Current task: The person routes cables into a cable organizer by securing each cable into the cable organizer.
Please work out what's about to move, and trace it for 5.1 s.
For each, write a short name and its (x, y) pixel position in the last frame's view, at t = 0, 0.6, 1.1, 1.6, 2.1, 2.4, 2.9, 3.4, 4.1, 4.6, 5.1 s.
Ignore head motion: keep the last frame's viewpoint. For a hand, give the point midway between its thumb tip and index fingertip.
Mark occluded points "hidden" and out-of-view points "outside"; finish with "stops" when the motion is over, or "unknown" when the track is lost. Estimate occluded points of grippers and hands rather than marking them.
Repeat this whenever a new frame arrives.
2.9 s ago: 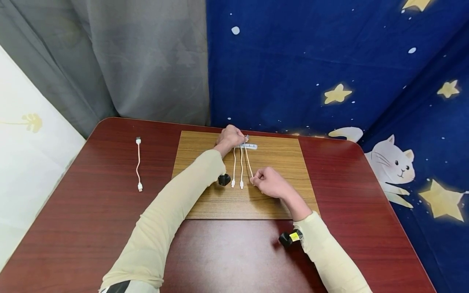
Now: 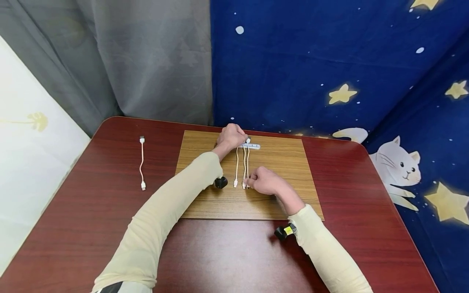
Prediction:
left hand: (241, 136) (234, 134) (227, 136) (221, 140) (208, 138) (200, 135) (182, 132) (167, 132) (146, 133) (132, 138) (133, 139)
right hand: (245, 185) (243, 180) (238, 175) (237, 177) (238, 180) (235, 183) (227, 183) (224, 184) (219, 188) stops

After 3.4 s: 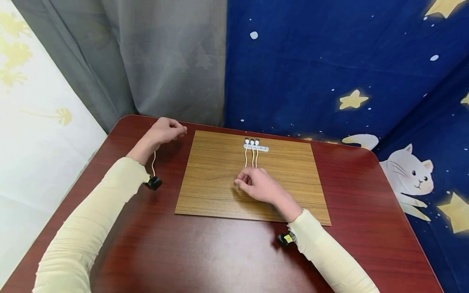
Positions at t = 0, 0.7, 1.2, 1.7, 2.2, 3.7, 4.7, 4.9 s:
short white USB cable: (154, 160) (154, 160) (154, 160) (156, 156) (155, 157) (152, 149) (150, 136) (144, 136)
left hand: (180, 131) (159, 131) (146, 136) (147, 136) (145, 137) (146, 129) (152, 112) (152, 110)
right hand: (232, 184) (227, 187) (229, 189) (228, 189) (228, 189) (220, 186) (216, 181) (213, 179)

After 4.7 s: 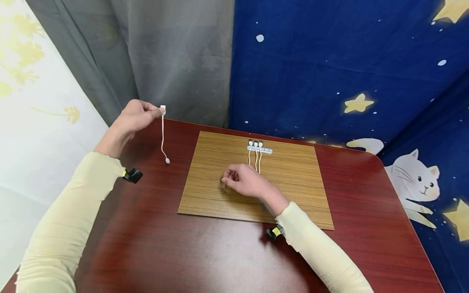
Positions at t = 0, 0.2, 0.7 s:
right hand: (219, 182) (216, 180) (205, 172)

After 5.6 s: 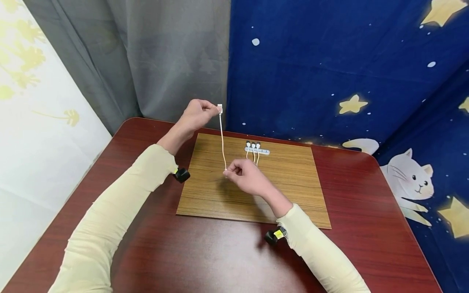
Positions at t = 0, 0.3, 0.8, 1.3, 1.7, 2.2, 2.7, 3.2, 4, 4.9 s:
short white USB cable: (222, 140) (227, 142) (236, 146) (241, 149) (246, 151) (248, 153) (250, 155) (253, 156) (255, 160) (257, 163)
left hand: (215, 112) (220, 114) (230, 117) (236, 120) (241, 124) (244, 127) (245, 129) (249, 130) (251, 135) (252, 140)
right hand: (222, 176) (225, 178) (233, 181) (236, 183) (240, 185) (243, 185) (245, 186) (247, 187) (252, 188) (253, 191)

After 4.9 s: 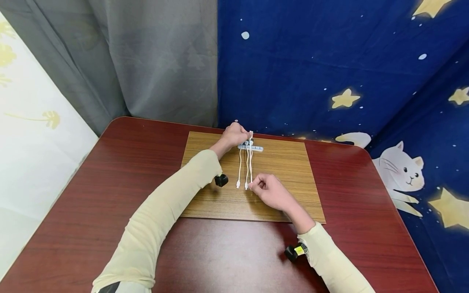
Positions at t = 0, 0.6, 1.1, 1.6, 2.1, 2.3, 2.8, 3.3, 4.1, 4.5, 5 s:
short white USB cable: (251, 160) (252, 162) (254, 164) (255, 165) stops
right hand: (248, 189) (248, 191) (251, 191) (252, 191) (254, 191) (254, 190) (257, 190) (257, 189) (256, 188) (258, 187) (260, 187)

